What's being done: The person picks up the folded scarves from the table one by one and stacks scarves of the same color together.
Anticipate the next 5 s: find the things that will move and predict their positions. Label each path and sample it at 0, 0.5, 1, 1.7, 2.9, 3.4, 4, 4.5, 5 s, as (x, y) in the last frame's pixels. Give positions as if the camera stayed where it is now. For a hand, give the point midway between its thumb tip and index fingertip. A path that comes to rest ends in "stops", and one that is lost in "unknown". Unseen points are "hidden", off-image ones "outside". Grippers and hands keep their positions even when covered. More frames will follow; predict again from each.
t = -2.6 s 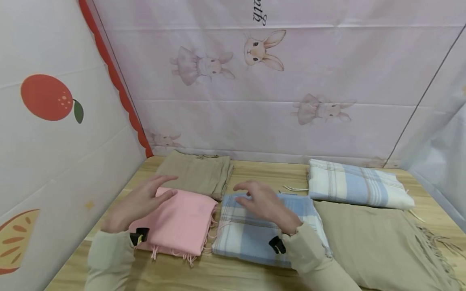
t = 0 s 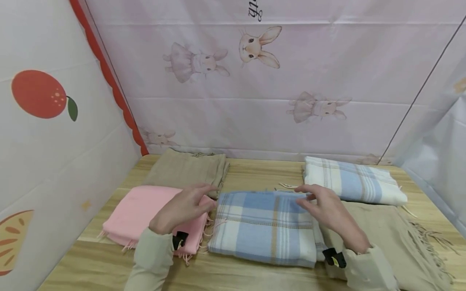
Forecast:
left hand: (215, 196) (221, 205) (225, 216) (235, 204) (271, 189) (277, 185) (286, 183) (297, 180) (303, 178)
right hand: (291, 195) (291, 205) (286, 213) (298, 200) (325, 187) (333, 184) (340, 183) (350, 181) (357, 179)

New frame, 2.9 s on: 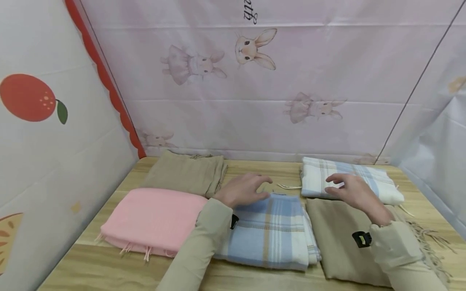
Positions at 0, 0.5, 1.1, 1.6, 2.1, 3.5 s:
left hand: (268, 189) (274, 185) (283, 183) (294, 180) (300, 178) (309, 176)
right hand: (322, 186) (330, 184) (337, 183) (346, 180) (354, 178) unknown

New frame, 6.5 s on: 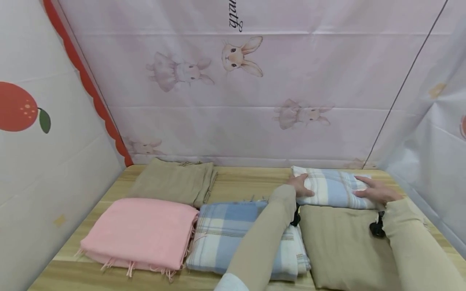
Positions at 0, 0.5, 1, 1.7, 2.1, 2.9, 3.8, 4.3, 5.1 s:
white and light blue plaid scarf: (335, 188) (335, 188) (334, 188) (334, 185) (331, 188) (330, 176) (324, 172) (320, 173) (313, 174)
left hand: (308, 183) (308, 185) (307, 184) (307, 178) (303, 178) (300, 168) (295, 161) (290, 161) (283, 161)

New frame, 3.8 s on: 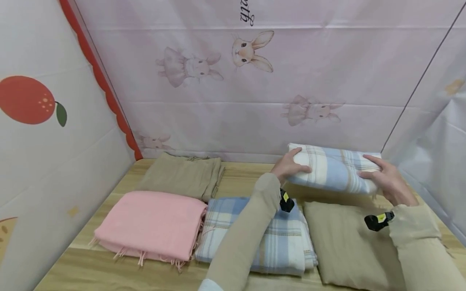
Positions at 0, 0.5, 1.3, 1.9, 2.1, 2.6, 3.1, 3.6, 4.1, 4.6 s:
white and light blue plaid scarf: (333, 170) (329, 171) (322, 171) (318, 171) (318, 171) (314, 173) (310, 175) (307, 178) (304, 181) (297, 183)
left hand: (303, 158) (298, 158) (291, 158) (286, 158) (285, 157) (281, 159) (276, 163) (272, 165) (268, 168) (261, 170)
right hand: (358, 163) (352, 164) (347, 164) (343, 163) (342, 162) (340, 165) (337, 166) (334, 168) (331, 170) (325, 173)

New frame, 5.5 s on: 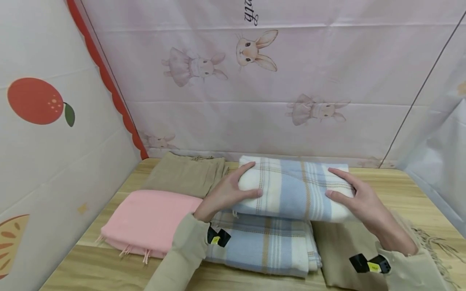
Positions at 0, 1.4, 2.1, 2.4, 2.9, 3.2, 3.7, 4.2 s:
white and light blue plaid scarf: (293, 189) (279, 202) (277, 202) (273, 206) (268, 214) (266, 219) (265, 226) (265, 227)
left hand: (256, 176) (239, 189) (236, 189) (231, 190) (226, 199) (225, 204) (224, 212) (226, 214)
right hand: (324, 178) (311, 189) (310, 190) (308, 194) (302, 201) (300, 208) (295, 217) (293, 220)

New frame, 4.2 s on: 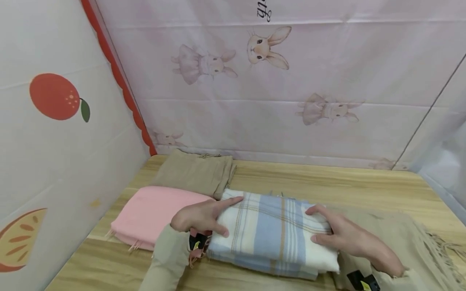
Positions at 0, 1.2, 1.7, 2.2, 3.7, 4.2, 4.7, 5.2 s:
left hand: (235, 215) (227, 195) (215, 185) (207, 181) (194, 176) (187, 172) (179, 169) (176, 169)
right hand: (303, 224) (314, 198) (292, 176) (281, 171) (241, 160) (229, 156) (220, 154) (219, 154)

